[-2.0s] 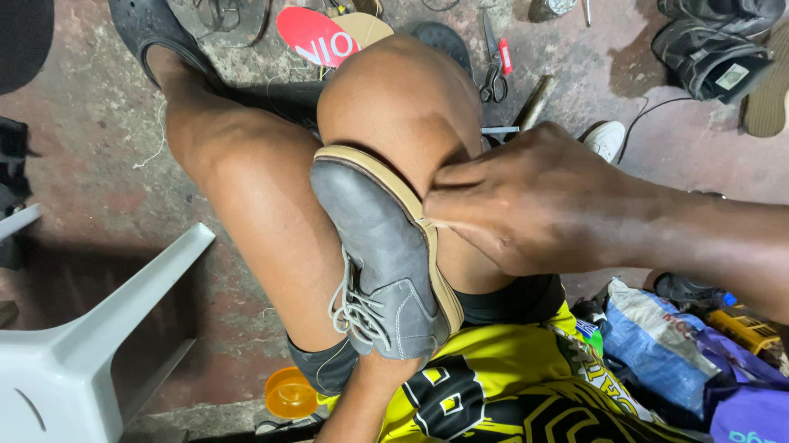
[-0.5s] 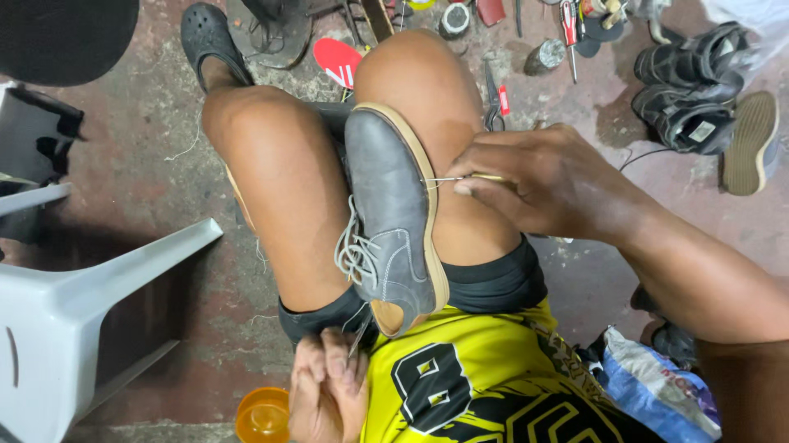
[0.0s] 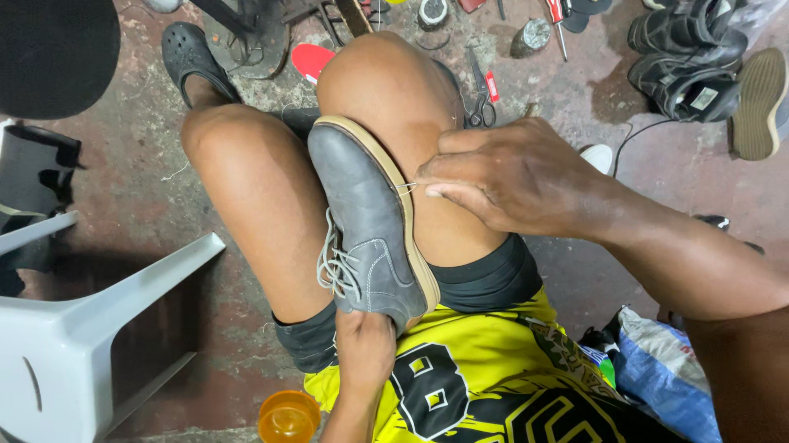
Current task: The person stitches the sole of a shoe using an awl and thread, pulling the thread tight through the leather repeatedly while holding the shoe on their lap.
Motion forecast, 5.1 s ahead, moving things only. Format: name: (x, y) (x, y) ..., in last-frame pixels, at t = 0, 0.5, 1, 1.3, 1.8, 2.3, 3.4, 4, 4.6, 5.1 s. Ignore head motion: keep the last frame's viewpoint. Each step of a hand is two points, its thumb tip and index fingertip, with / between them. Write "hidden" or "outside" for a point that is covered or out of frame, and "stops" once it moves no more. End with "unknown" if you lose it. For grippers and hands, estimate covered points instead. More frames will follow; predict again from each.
wooden-handled stitching awl: (429, 182) (418, 166) (408, 158) (419, 168) (422, 177) (397, 184) (402, 182) (393, 186) (401, 170) (501, 133)
beige stitching thread: (406, 191) (400, 187) (401, 190) (410, 191) (412, 196) (401, 196) (402, 192) (397, 190) (395, 178) (420, 161)
left hand: (378, 288)/(385, 282) (382, 242)/(385, 224) (376, 255)/(382, 236) (373, 255)/(378, 237) (373, 252)/(377, 234) (374, 242)/(379, 225) (379, 240)/(382, 222) (377, 244)/(379, 226) (382, 260)/(384, 242) (367, 310)/(379, 290)
right hand: (437, 194)/(425, 179) (433, 180)/(420, 159) (423, 171)/(423, 154) (436, 180)/(430, 164) (434, 190)/(431, 175) (424, 188)/(418, 175) (418, 192)/(415, 176) (415, 196)/(411, 189) (400, 191)/(434, 163) (450, 152)/(504, 128)

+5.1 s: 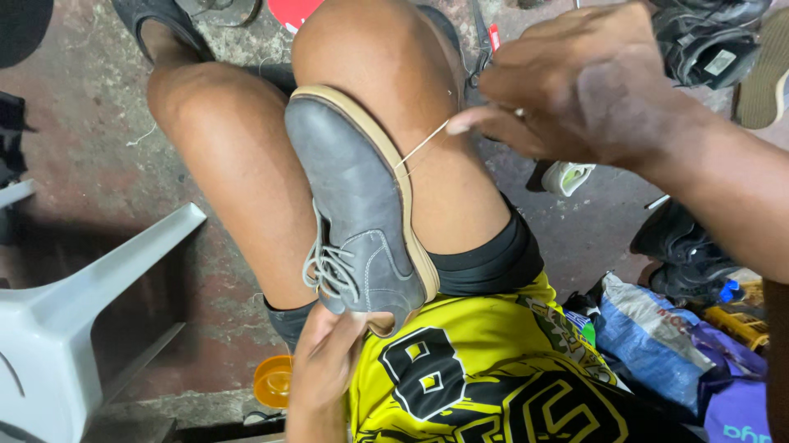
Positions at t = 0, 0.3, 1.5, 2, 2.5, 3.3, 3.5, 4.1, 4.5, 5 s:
gray lace-up shoe with tan sole: (361, 207) (366, 209) (382, 214) (388, 210) (399, 213) (372, 234) (364, 225) (369, 219) (367, 214) (362, 214)
wooden-handled stitching awl: (519, 113) (507, 125) (449, 180) hidden hidden (436, 177) (430, 168) (424, 182) (451, 181) (475, 164)
beige stitching thread: (422, 144) (427, 157) (407, 194) (419, 161) (417, 172) (306, 342) (311, 324) (302, 256) (295, 333) (394, 179)
left hand: (361, 303)/(373, 280) (287, 308)/(267, 288) (428, 207)/(394, 89) (450, 206)/(393, 80) (364, 241)/(333, 186) (279, 363)/(284, 389) (280, 364)/(282, 371) (377, 301)/(383, 312) (357, 272)/(374, 279) (360, 284)/(360, 273)
right hand: (458, 135)/(522, 107) (461, 171)/(523, 140) (415, 217)/(418, 191) (694, 29)/(691, 12) (458, 171)/(429, 133) (383, 229)/(383, 145) (383, 220)/(380, 134) (389, 229)/(377, 122) (427, 243)/(405, 123) (432, 173)/(449, 177)

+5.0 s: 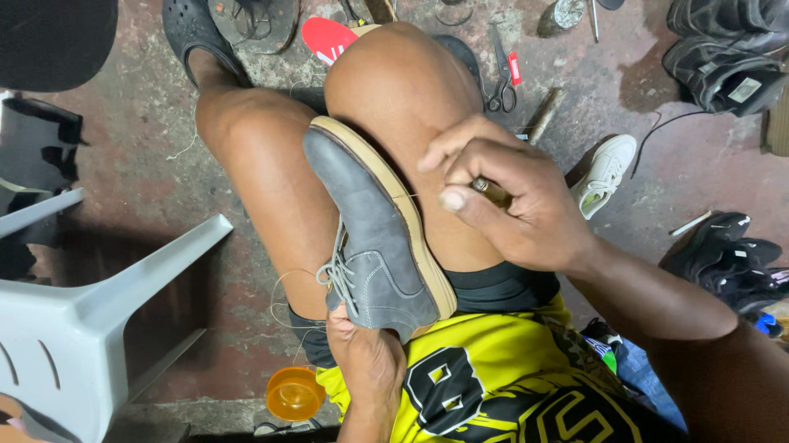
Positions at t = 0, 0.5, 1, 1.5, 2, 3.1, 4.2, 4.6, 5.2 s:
gray lace-up shoe with tan sole: (378, 228) (379, 236) (384, 225) (342, 289) (331, 309) (379, 267) (409, 308) stops
wooden-handled stitching awl: (485, 187) (400, 169) (461, 114) (543, 154) (556, 175) (465, 193) (458, 212) (459, 218) (456, 235)
beige stitching thread: (409, 197) (318, 332) (411, 179) (431, 216) (430, 239) hidden (318, 227) (302, 247) (501, 139)
left hand: (375, 293)/(375, 283) (385, 285)/(386, 263) (360, 347)/(389, 300) (277, 341)/(317, 292) (256, 348)/(300, 311) (409, 356)/(391, 300) (361, 253)/(348, 167) (401, 278)/(379, 190) (404, 255)/(380, 207)
right hand: (445, 194)/(461, 198) (350, 167)/(381, 173) (420, 111)/(421, 131) (513, 152)/(500, 166) (526, 173)/(513, 193) (416, 198)/(395, 155) (403, 239)/(374, 190) (418, 255)/(404, 217) (418, 242)/(402, 210)

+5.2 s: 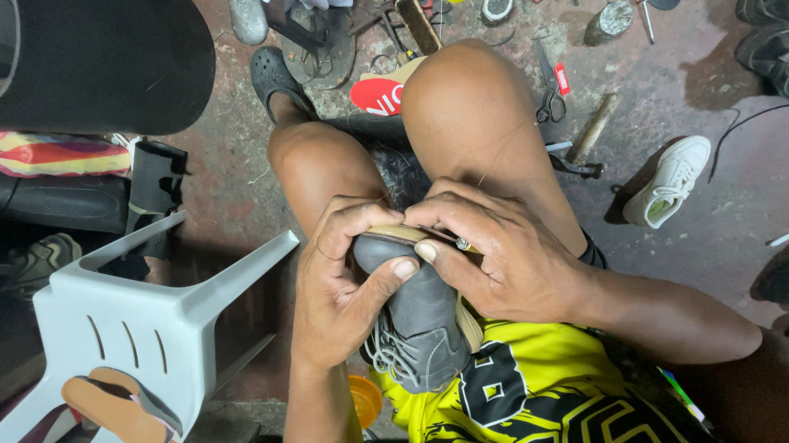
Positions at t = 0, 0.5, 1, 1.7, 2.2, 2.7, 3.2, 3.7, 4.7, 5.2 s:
gray lace-up shoe with tan sole: (415, 308) (403, 300) (422, 271) (426, 255) (422, 255) (421, 258) (421, 262) (421, 262) (425, 264) (424, 268)
wooden-handled stitching awl: (462, 244) (521, 225) (568, 210) (443, 220) (442, 219) (441, 219) (440, 218) (440, 218) (445, 226) (447, 221)
beige stitching thread: (499, 154) (453, 244) (474, 183) (473, 165) (469, 160) (469, 165) (457, 177) (466, 169) (472, 172) (489, 145)
left hand: (416, 262)/(392, 220) (369, 262)/(367, 226) (393, 238)/(396, 188) (412, 221)/(416, 182) (413, 220)/(415, 183) (416, 219)/(417, 183) (417, 221)/(416, 184) (410, 235)/(414, 185) (427, 240)/(419, 192) (429, 234)/(419, 187)
right hand: (428, 251)/(413, 222) (479, 230)/(440, 211) (555, 213)/(537, 193) (485, 236)/(450, 212) (484, 253)/(449, 212) (486, 268)/(460, 215) (471, 255)/(457, 223) (475, 231)/(446, 212) (477, 238)/(454, 221) (468, 240)/(451, 213)

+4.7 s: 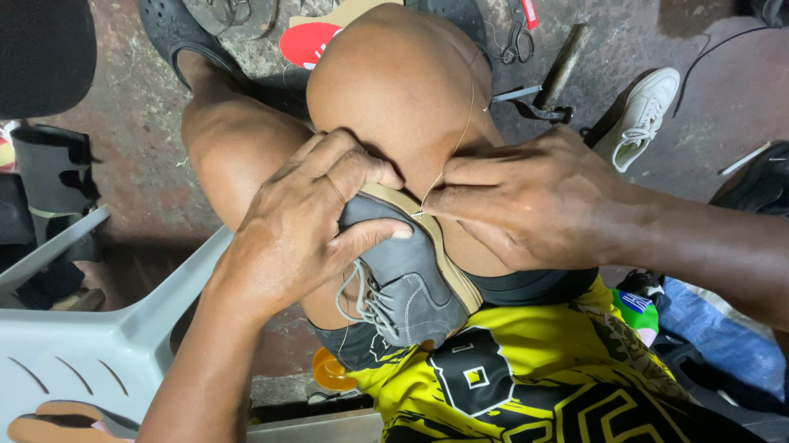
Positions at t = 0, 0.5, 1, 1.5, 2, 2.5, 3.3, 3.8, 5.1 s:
gray lace-up shoe with tan sole: (406, 266) (406, 268) (394, 254) (369, 277) (388, 242) (373, 262) (404, 209) (403, 192) (405, 202)
wooden-handled stitching awl: (424, 213) (427, 208) (429, 203) (530, 215) stops
beige stitching thread: (454, 150) (473, 113) (222, 298) (341, 323) (374, 307) (389, 304) (362, 302) (492, 114) hidden
left hand: (405, 237)/(390, 180) (407, 228)/(389, 174) (178, 385)/(229, 369) (337, 358)/(293, 342) (373, 321)/(361, 326) (393, 318)/(399, 305) (349, 323)/(344, 318) (362, 280)/(361, 275) (430, 228)/(436, 211)
right hand: (463, 225)/(435, 208) (452, 227)/(430, 198) (454, 214)/(445, 197) (416, 294)/(398, 246) (402, 306)/(375, 290) (359, 301)/(360, 284) (358, 289)/(353, 274) (360, 303)/(365, 284) (391, 136)/(406, 105)

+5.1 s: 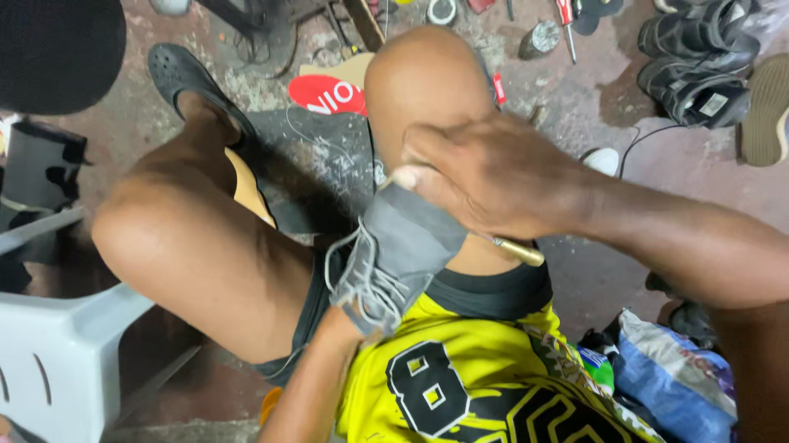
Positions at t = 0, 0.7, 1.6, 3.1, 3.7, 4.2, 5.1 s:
gray lace-up shoe with tan sole: (404, 240) (387, 238) (387, 234) (379, 213) (384, 236) (385, 245) (402, 214)
wooden-handled stitching awl: (510, 246) (493, 233) (513, 219) (462, 201) (450, 210) (462, 204) (475, 208)
beige stitching thread: hidden (454, 225) (458, 218) (448, 201) (438, 209) (441, 207) hidden
left hand: (420, 269)/(427, 254) (374, 263)/(377, 250) (361, 260)/(365, 245) (370, 240)/(374, 223) (384, 269)/(393, 248) (384, 274)/(396, 249) (457, 238)/(468, 210)
right hand: (408, 178)/(420, 157) (495, 244)/(480, 222) (486, 228)/(474, 206) (474, 223)/(469, 202) (467, 221)/(469, 207) (455, 219)/(502, 195) (481, 227)/(510, 207)

